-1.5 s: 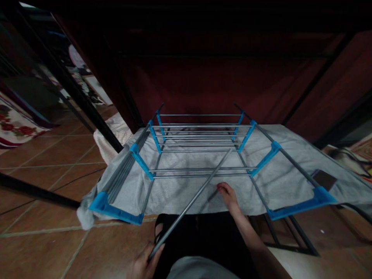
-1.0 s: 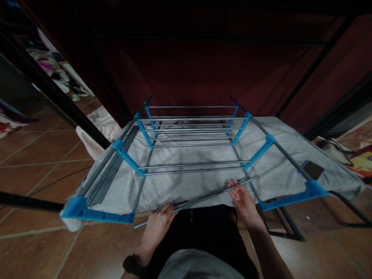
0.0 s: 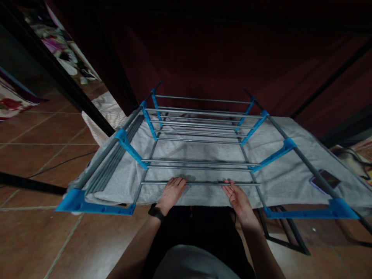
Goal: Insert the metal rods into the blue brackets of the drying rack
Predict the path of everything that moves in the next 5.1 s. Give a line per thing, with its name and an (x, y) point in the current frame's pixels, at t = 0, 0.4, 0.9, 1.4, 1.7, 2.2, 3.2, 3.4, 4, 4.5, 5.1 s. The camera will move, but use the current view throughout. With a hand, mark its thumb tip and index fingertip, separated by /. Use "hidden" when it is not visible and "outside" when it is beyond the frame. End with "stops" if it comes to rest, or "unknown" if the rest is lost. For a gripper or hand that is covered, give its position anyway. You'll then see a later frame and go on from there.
gray metal rod: (201, 183) (201, 183) (201, 183) (206, 183) (208, 182) (211, 181) (211, 184) (212, 184) (214, 185) (211, 185) (206, 184)
left hand: (186, 186)/(187, 183) (186, 186)/(187, 183) (186, 186)/(186, 182) (186, 186)/(185, 184) (182, 184)/(184, 181) (178, 181)/(180, 179) (180, 184)/(181, 184) (180, 184)/(180, 184) (186, 188)/(185, 187) stops
right hand: (231, 185)/(232, 185) (232, 183)/(232, 185) (234, 183)/(234, 184) (244, 184)/(244, 183) (246, 182)/(247, 183) (248, 182)/(249, 184) (250, 182)/(248, 185) (249, 182)/(247, 184) (251, 182)/(248, 185) (244, 185)/(243, 186) (247, 184)/(249, 184)

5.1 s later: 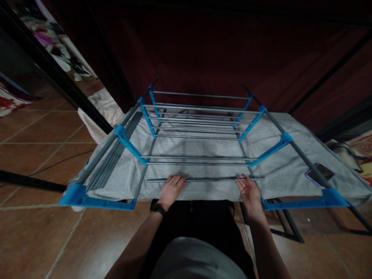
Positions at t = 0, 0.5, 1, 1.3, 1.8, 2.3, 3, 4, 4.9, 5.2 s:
gray metal rod: (205, 179) (214, 180) (209, 180) (206, 180) (202, 181) (201, 179) stops
left hand: (186, 184)/(186, 181) (181, 181)/(182, 179) (163, 182)/(166, 178) (164, 183)/(167, 178) (178, 184)/(180, 181) (184, 185)/(185, 181) (185, 183)/(187, 180) (183, 183)/(184, 179) (161, 180)/(163, 177) (161, 180)/(163, 177)
right hand: (245, 178)/(246, 178) (261, 179)/(268, 180) (259, 181)/(267, 180) (255, 181)/(261, 180) (252, 178)/(256, 181) (243, 178)/(245, 178) stops

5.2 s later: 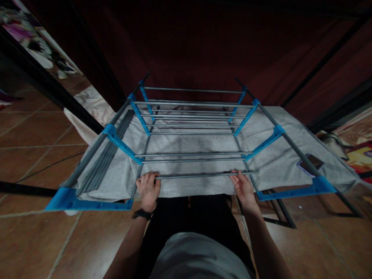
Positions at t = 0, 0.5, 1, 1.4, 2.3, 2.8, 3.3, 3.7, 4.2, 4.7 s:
gray metal rod: (199, 174) (200, 174) (201, 174) (200, 174) (198, 176) (193, 179) (196, 176) stops
left hand: (157, 179)/(159, 176) (155, 180)/(156, 174) (154, 181)/(156, 174) (154, 181)/(156, 174) (149, 184)/(152, 177) (138, 187)/(133, 179) (140, 183)/(135, 179) (142, 183)/(137, 180) (143, 184)/(139, 180) (143, 184)/(136, 180)
right hand: (239, 172)/(241, 174) (244, 172)/(253, 170) (246, 172)/(258, 169) (245, 172)/(258, 169) (245, 172)/(256, 168) (242, 172)/(251, 169) (232, 172)/(235, 171) (227, 174)/(231, 177) (226, 174)/(230, 177) (226, 175)/(228, 173)

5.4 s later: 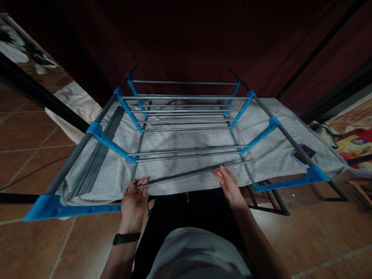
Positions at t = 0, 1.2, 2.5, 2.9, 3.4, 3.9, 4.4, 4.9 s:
gray metal rod: (193, 172) (193, 175) (191, 174) (184, 170) (157, 159) (160, 149) (213, 139) (222, 153)
left hand: (137, 184)/(137, 182) (151, 182)/(151, 180) (161, 181)/(158, 182) (159, 174)/(159, 170) (128, 155)/(128, 150) (139, 150)/(142, 137) (193, 181)/(191, 172) (183, 185)/(185, 179)
right hand: (222, 168)/(224, 171) (221, 169)/(223, 172) (222, 170)/(223, 173) (226, 167)/(222, 171) (216, 170)/(215, 167) (197, 174)/(194, 169) (201, 164)/(198, 161) (208, 160)/(208, 156)

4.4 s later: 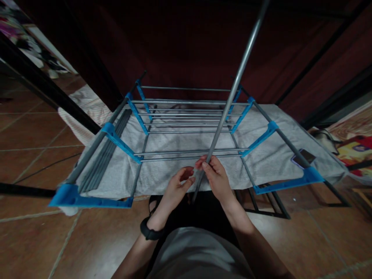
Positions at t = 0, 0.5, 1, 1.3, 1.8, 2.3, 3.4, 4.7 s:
gray metal rod: (215, 139) (223, 154) (209, 164) (203, 165) (193, 172) (191, 175) (193, 174) (194, 175)
left hand: (196, 179)/(194, 171) (186, 184)/(188, 178) (175, 182)/(178, 174) (164, 181)/(170, 174) (155, 185)/(165, 176) (155, 183)/(161, 177) (142, 181)/(142, 175) (142, 182)/(145, 178)
right hand: (203, 163)/(201, 160) (210, 159)/(210, 156) (222, 159)/(222, 156) (221, 159)/(221, 157) (226, 167)/(227, 166) (236, 169)/(238, 169) (241, 170)/(245, 169) (248, 171)/(250, 170)

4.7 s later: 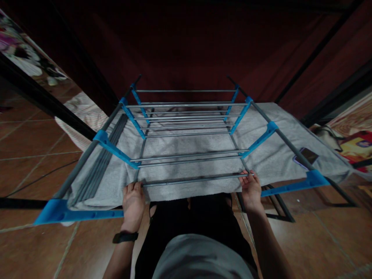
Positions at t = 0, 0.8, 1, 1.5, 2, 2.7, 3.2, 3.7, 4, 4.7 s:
left hand: (140, 189)/(143, 184) (144, 190)/(147, 183) (144, 189)/(148, 182) (146, 185)/(148, 179) (147, 184)/(150, 178) stops

